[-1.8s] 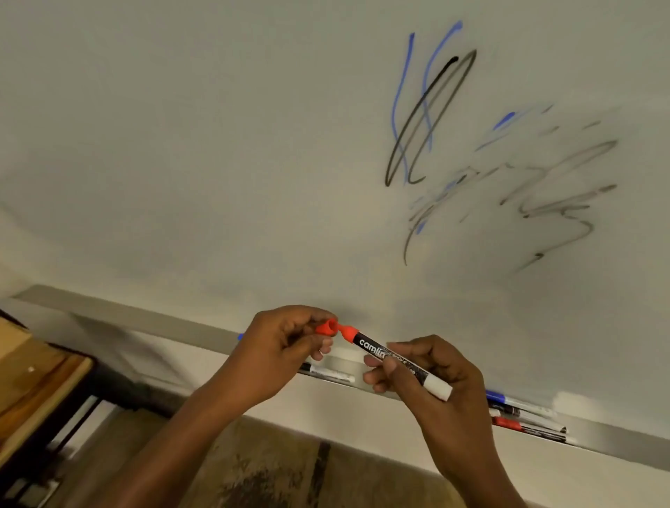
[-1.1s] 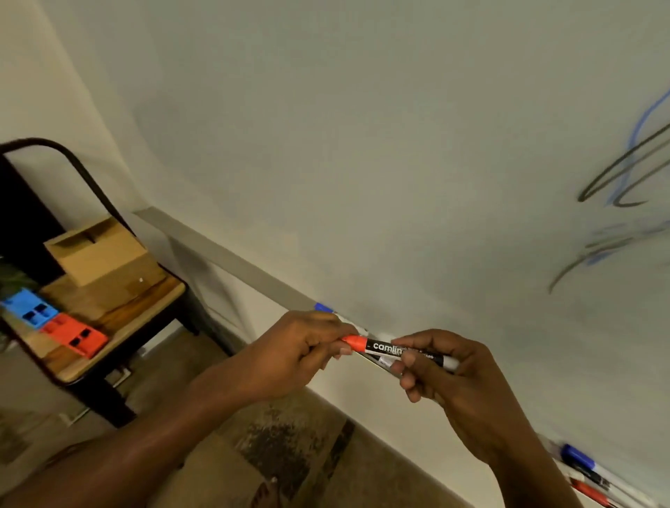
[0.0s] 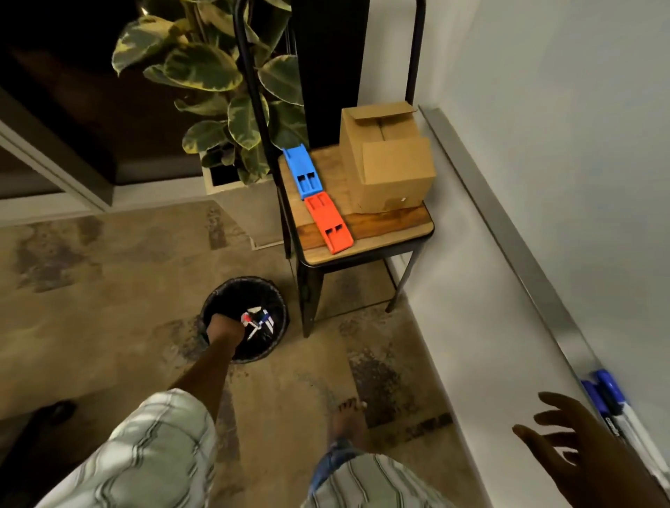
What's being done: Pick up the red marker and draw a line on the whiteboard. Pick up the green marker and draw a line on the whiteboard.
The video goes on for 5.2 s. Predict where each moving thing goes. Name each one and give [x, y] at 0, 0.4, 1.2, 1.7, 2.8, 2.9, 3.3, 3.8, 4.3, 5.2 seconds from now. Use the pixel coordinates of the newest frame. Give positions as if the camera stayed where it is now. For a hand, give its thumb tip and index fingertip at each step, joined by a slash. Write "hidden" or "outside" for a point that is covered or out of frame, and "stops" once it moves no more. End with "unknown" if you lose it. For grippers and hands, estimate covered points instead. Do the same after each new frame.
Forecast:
red marker: [252, 323] [276, 324] hidden hidden hidden hidden hidden hidden hidden hidden
left hand: [236, 326]/[232, 332] [315, 352]/[323, 360] [610, 447]/[602, 451] outside unknown
right hand: [502, 439]/[525, 401] [527, 457]/[547, 423] outside outside unknown

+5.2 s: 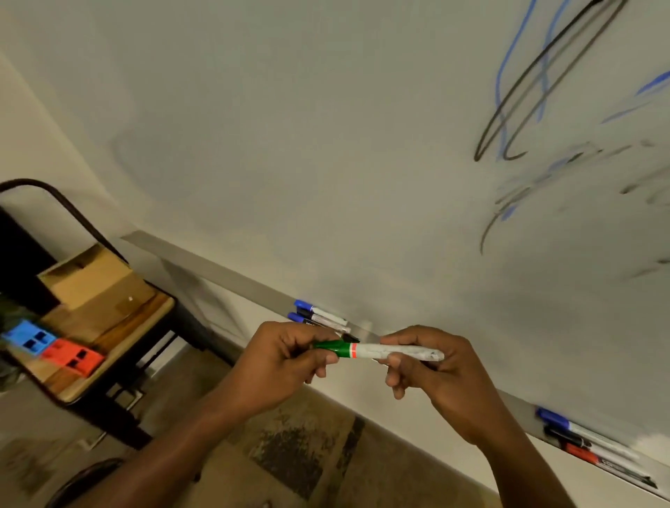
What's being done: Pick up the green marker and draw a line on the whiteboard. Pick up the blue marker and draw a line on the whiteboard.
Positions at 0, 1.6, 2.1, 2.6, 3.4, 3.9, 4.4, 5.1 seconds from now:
blue marker: [586, 434] [586, 434] [586, 434] [586, 434] [555, 419] [556, 403] [601, 400] outside
left hand: [338, 355]/[349, 341] [111, 484]/[91, 500] [193, 446]/[194, 451] [287, 417]/[285, 420] [428, 413]/[430, 414] [552, 407]/[545, 412] [535, 363]/[552, 379] [652, 334]/[616, 334]
right hand: [389, 355]/[377, 344] [189, 405]/[230, 381] [330, 426]/[349, 406] [504, 432]/[515, 424] [548, 440]/[539, 417] [536, 397]/[522, 379] outside/[602, 382] outside

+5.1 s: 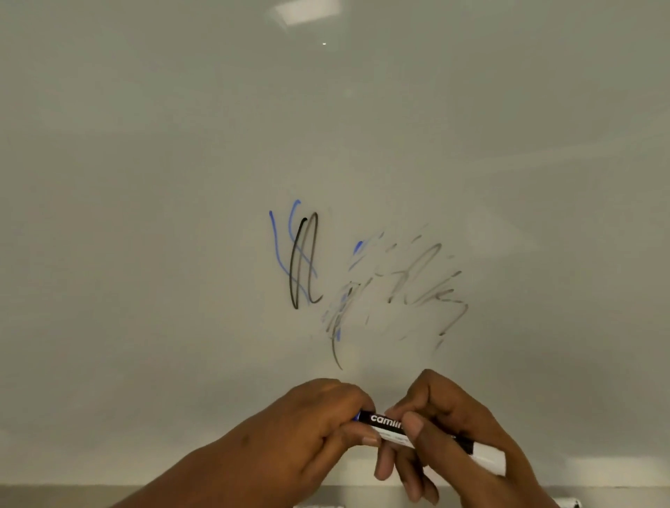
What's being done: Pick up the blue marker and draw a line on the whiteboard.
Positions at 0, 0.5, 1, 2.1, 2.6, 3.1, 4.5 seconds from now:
blue marker: [419, 433] hidden hidden [406, 306] [402, 328] [389, 467] [407, 426]

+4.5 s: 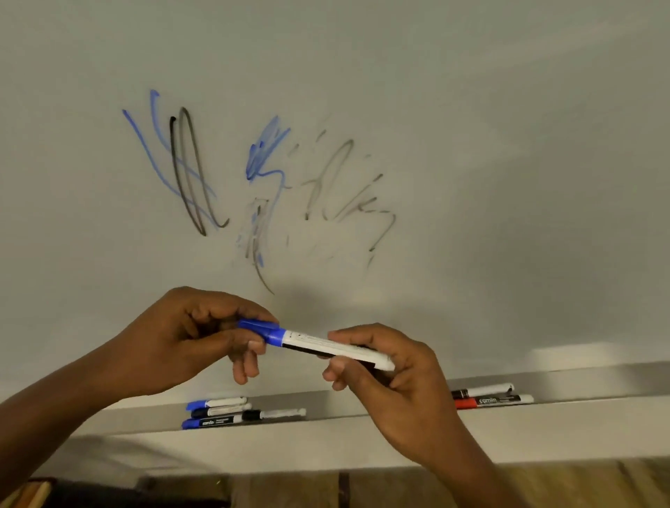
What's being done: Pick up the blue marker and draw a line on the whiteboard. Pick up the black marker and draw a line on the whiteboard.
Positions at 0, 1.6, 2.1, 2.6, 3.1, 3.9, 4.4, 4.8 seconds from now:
blue marker: [318, 346] [278, 409] stops
black marker: [482, 392] [482, 392] [448, 389] [408, 385] [358, 380] [317, 358] [347, 376] [401, 270]
left hand: [264, 333]/[285, 320] [202, 309]/[149, 271] unknown
right hand: [329, 359]/[320, 339] [332, 410]/[328, 392] unknown

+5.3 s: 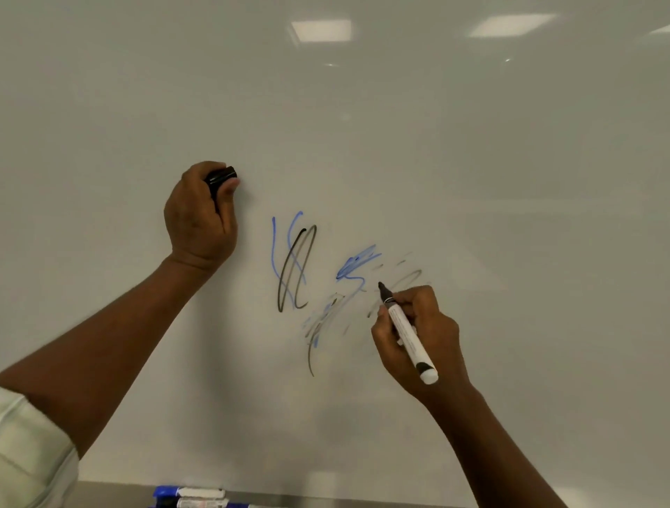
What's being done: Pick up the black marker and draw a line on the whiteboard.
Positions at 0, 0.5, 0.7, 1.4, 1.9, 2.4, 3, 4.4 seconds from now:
black marker: [408, 334] [420, 359] [425, 359] [420, 482] outside outside outside hidden
left hand: [224, 174]/[213, 167] [226, 175]/[216, 168] [226, 177]/[215, 170] [228, 202]/[224, 196] [276, 407]/[294, 412] [279, 460]/[302, 462] [112, 500]/outside unknown
right hand: [378, 309]/[391, 308] [402, 336]/[409, 329] [411, 336]/[417, 330] [394, 468]/[390, 456] outside/[402, 491] outside outside outside

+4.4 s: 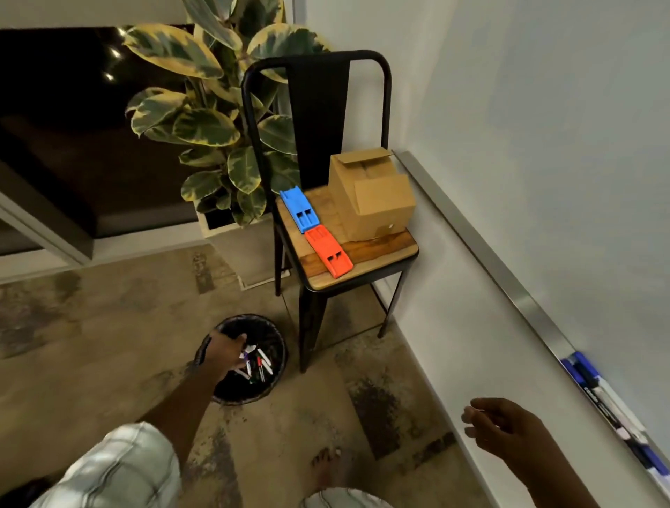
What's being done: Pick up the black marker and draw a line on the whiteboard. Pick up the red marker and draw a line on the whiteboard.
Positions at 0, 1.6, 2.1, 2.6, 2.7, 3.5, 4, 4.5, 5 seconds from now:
right hand: [456, 410]/[467, 412] outside outside outside outside unknown

